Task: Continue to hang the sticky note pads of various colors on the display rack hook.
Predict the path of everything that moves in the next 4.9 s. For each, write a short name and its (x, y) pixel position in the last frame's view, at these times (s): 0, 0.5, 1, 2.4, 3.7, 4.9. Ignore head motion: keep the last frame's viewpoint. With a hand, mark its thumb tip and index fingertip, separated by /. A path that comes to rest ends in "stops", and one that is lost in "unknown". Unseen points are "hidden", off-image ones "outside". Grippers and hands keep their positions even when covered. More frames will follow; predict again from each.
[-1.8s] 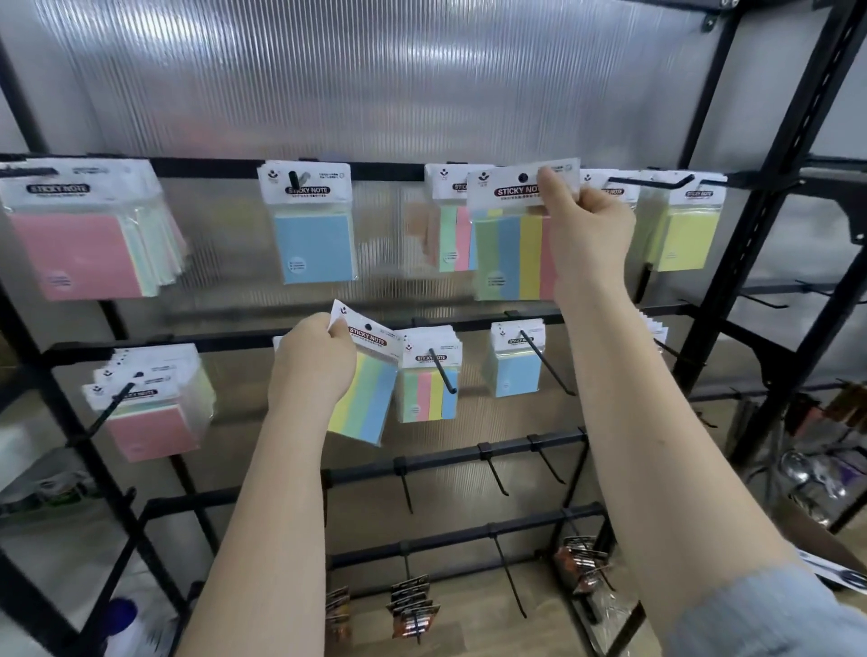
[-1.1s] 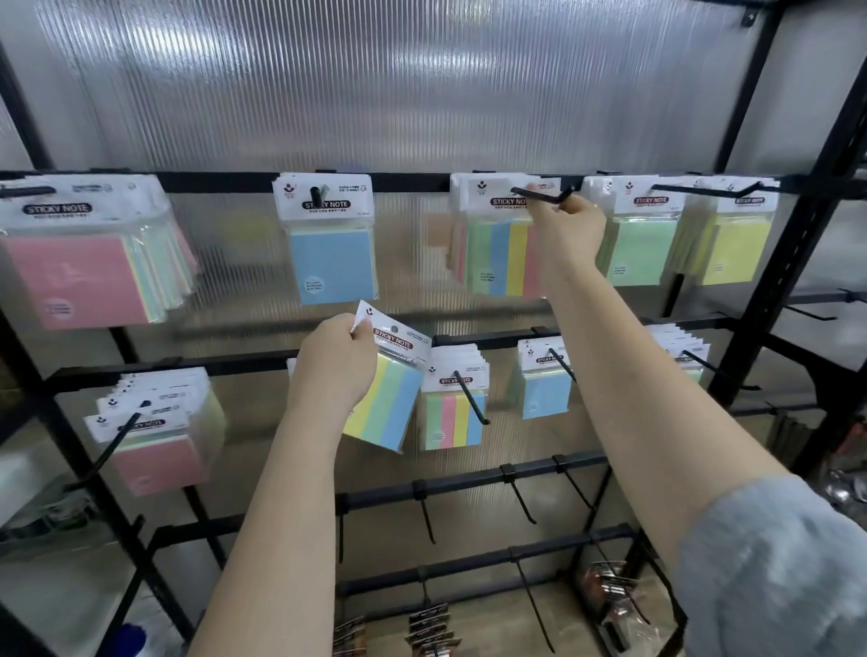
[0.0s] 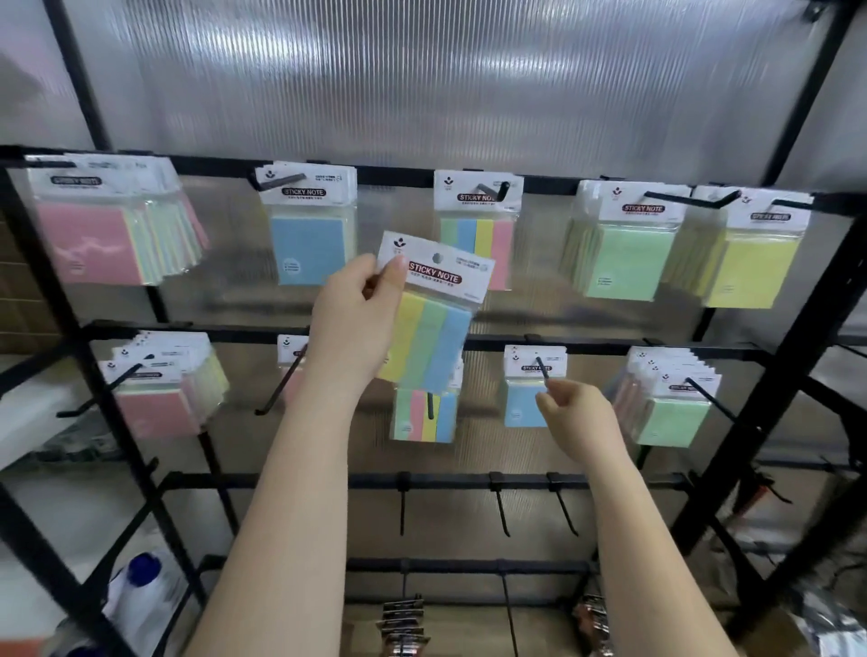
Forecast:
pink-yellow-green-blue striped sticky note pack: (428, 316) (488, 252) (490, 256) (478, 236) stops
blue sticky note pack: (528, 389) (528, 389) (528, 389) (533, 390) (557, 446) (607, 466)
green-pink-yellow-blue striped sticky note pack: (424, 410) (424, 410) (424, 410) (424, 410) (424, 410) (440, 430)
left hand: (398, 251)/(392, 297) (468, 177)/(459, 219) (469, 187)/(456, 241) (381, 366)/(388, 383) (380, 392)/(383, 398) (409, 395)/(414, 425)
right hand: (542, 393)/(545, 379) (544, 402)/(545, 386) (550, 401)/(551, 383) (556, 376)/(557, 393) (584, 413)/(590, 435) (636, 402)/(636, 440)

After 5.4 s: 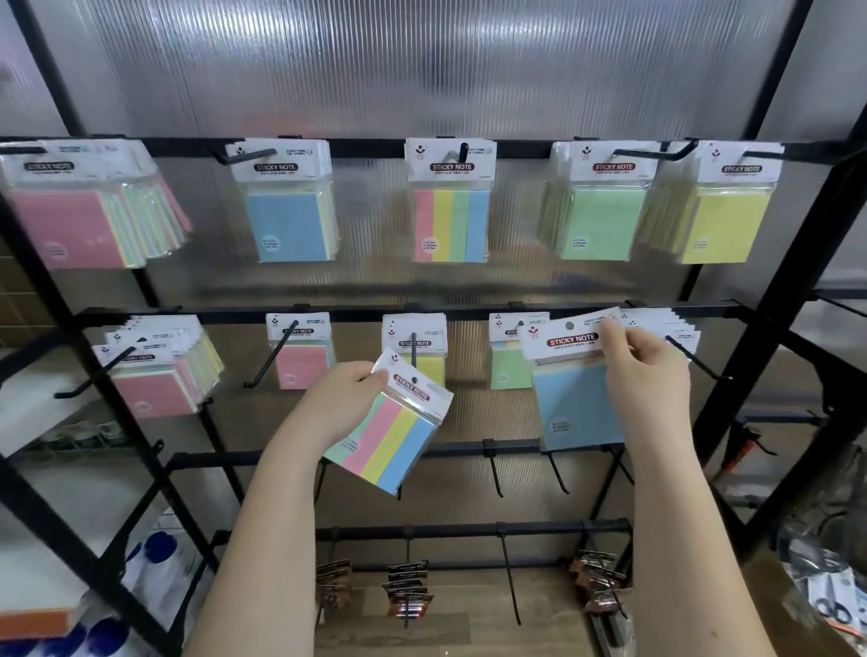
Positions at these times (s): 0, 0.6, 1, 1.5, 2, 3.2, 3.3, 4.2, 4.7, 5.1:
blue sticky note pack: (577, 383) (428, 331) (258, 246) (233, 220) (271, 216) (280, 207) stops
green-pink-yellow-blue striped sticky note pack: (389, 424) (240, 378) (144, 356) (147, 346) (151, 341) (294, 323) (322, 318) (461, 207) (454, 214) (452, 220)
left hand: (383, 364)/(383, 381) (205, 322)/(217, 334) (79, 305)/(113, 325) (86, 294)/(119, 315) (94, 284)/(121, 305) (246, 261)/(264, 293) (277, 256)/(293, 289) (435, 142)/(450, 185) (425, 152)/(424, 207) (428, 163)/(420, 211)
right hand: (609, 316)/(609, 365) (436, 272)/(426, 287) (258, 182)/(250, 214) (244, 147)/(235, 196) (277, 153)/(281, 188) (475, 292)/(463, 310) (495, 297)/(483, 312) (537, 330)/(528, 334) (547, 334)/(537, 332) (546, 336)/(538, 333)

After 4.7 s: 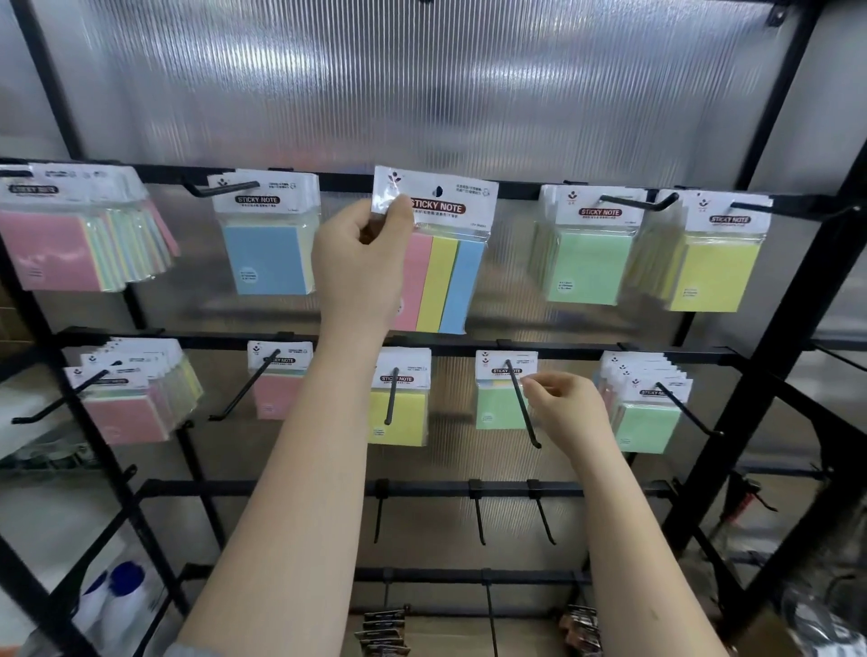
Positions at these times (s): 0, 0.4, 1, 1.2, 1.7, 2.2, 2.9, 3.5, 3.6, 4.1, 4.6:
green sticky note pack: (503, 392) (503, 392) (503, 392) (503, 392) (501, 391) (497, 397) (540, 476) (570, 499) (575, 500) (576, 471) (582, 440)
yellow sticky note pack: (398, 400) (398, 400) (398, 400) (398, 400) (398, 400) (398, 400) (400, 400) (412, 410) (412, 411) (395, 446) (373, 449)
left hand: (401, 193)/(396, 248) (407, 202)/(396, 250) (416, 202)/(403, 231) (388, 229)/(393, 251) (351, 365)/(363, 368) (350, 389)/(362, 393) (371, 388)/(363, 378) (382, 408)/(384, 416) (379, 409)/(387, 425) (363, 409)/(357, 434) (350, 390)/(345, 421)
right hand: (531, 377)/(522, 373) (530, 379)/(523, 375) (529, 374)/(521, 374) (531, 376)/(527, 371) (525, 375)/(527, 389) (520, 383)/(524, 399) (564, 423)/(559, 444) (598, 425)/(593, 460) (604, 426)/(603, 461) (616, 400)/(616, 442) (622, 371)/(605, 405)

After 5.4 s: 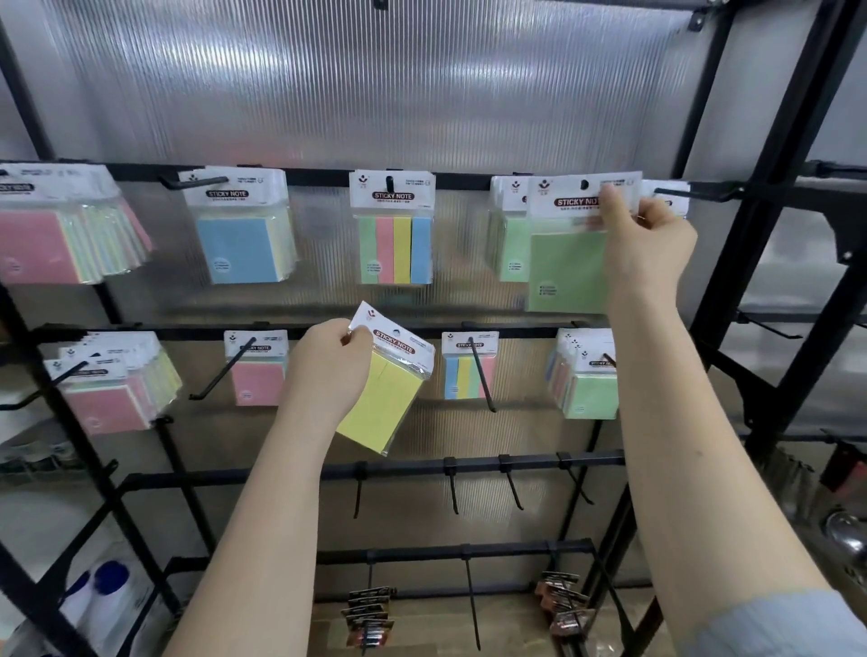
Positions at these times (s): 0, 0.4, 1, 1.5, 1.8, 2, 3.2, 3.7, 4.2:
green sticky note pack: (576, 247) (571, 249) (532, 234) stops
yellow sticky note pack: (383, 382) (408, 370) (436, 364) (457, 357) (512, 342) (586, 307) (676, 238) (668, 235) (668, 235)
left hand: (357, 324)/(354, 355) (378, 316)/(381, 346) (402, 312)/(412, 347) (433, 301)/(431, 338) (495, 287)/(480, 323) (574, 261)/(575, 296) (659, 189)/(647, 224) (630, 210)/(610, 219) (511, 317)/(510, 331)
right hand: (604, 184)/(602, 214) (596, 192)/(607, 229) (558, 187)/(569, 192) (625, 303)/(606, 318) (665, 398)/(649, 393) (677, 401)/(663, 394) (664, 378)/(648, 379) (654, 369)/(647, 359) (627, 370)/(627, 370)

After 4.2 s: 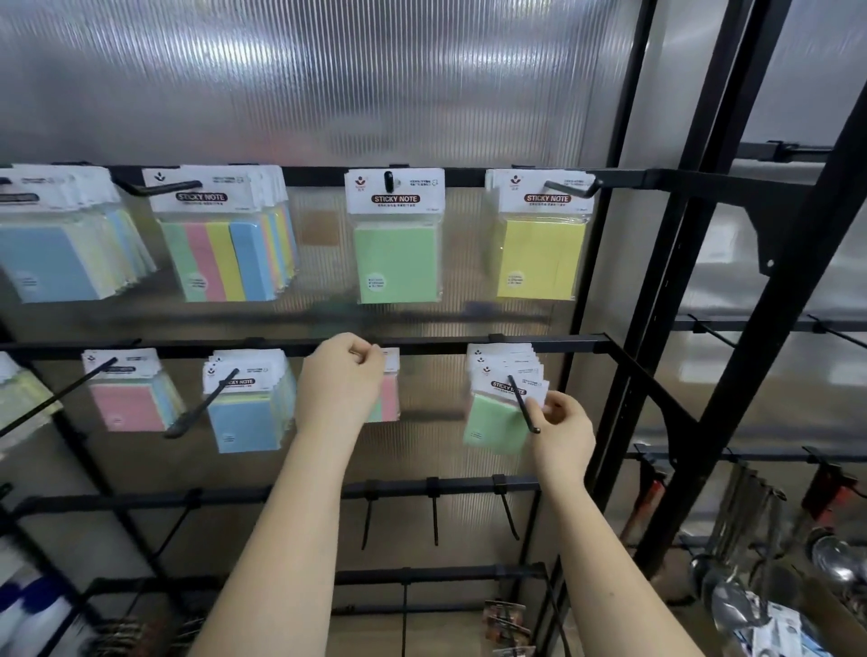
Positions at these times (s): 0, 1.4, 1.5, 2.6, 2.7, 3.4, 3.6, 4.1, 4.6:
green sticky note pack: (501, 412) (574, 468) (571, 470) (468, 403) (450, 372) (399, 255) (393, 258) (397, 239) (398, 241)
blue-yellow-green-pink striped sticky note pack: (387, 387) (372, 392) (373, 394) (297, 485) (282, 476) (240, 451) (230, 439) (225, 405) (160, 283)
left hand: (372, 338)/(375, 355) (355, 380)/(342, 385) (359, 377)/(354, 391) (272, 415)/(260, 462) (251, 407)/(237, 453) (185, 383)/(193, 429) (176, 373)/(179, 420) (146, 339)/(177, 371) (65, 202)/(27, 274)
right hand: (533, 396)/(538, 394) (620, 415)/(602, 436) (617, 415)/(597, 435) (490, 348)/(485, 368) (471, 317)/(469, 339) (418, 182)/(417, 209) (419, 194)/(425, 225) (416, 191)/(449, 188) (380, 360)/(408, 339)

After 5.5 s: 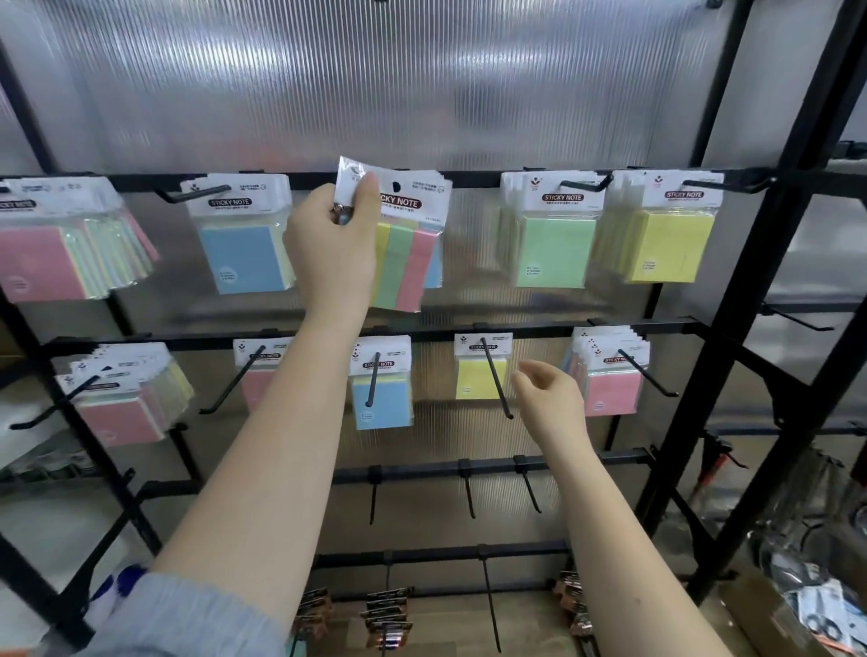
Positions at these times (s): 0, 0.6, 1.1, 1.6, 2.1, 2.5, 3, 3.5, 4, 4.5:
yellow sticky note pack: (482, 367) (482, 367) (480, 367) (476, 369) (487, 391) (501, 431) (528, 441) (547, 428) (578, 427) (652, 382)
blue sticky note pack: (382, 389) (382, 389) (382, 389) (382, 389) (382, 389) (382, 388) (388, 397) (383, 429) (374, 447) (440, 415)
left hand: (369, 175)/(360, 228) (381, 182)/(368, 221) (343, 217)/(344, 232) (334, 343)/(338, 350) (346, 372)/(349, 379) (360, 372)/(362, 382) (372, 369)/(372, 388) (351, 389)/(366, 410) (335, 388)/(353, 408) (403, 351)/(417, 388)
right hand: (519, 371)/(522, 356) (511, 352)/(512, 341) (504, 353)/(507, 345) (500, 351)/(509, 352) (508, 372)/(494, 382) (527, 391)/(531, 409) (550, 377)/(532, 404) (573, 366)/(565, 398) (618, 362)/(616, 416) (704, 316)/(674, 350)

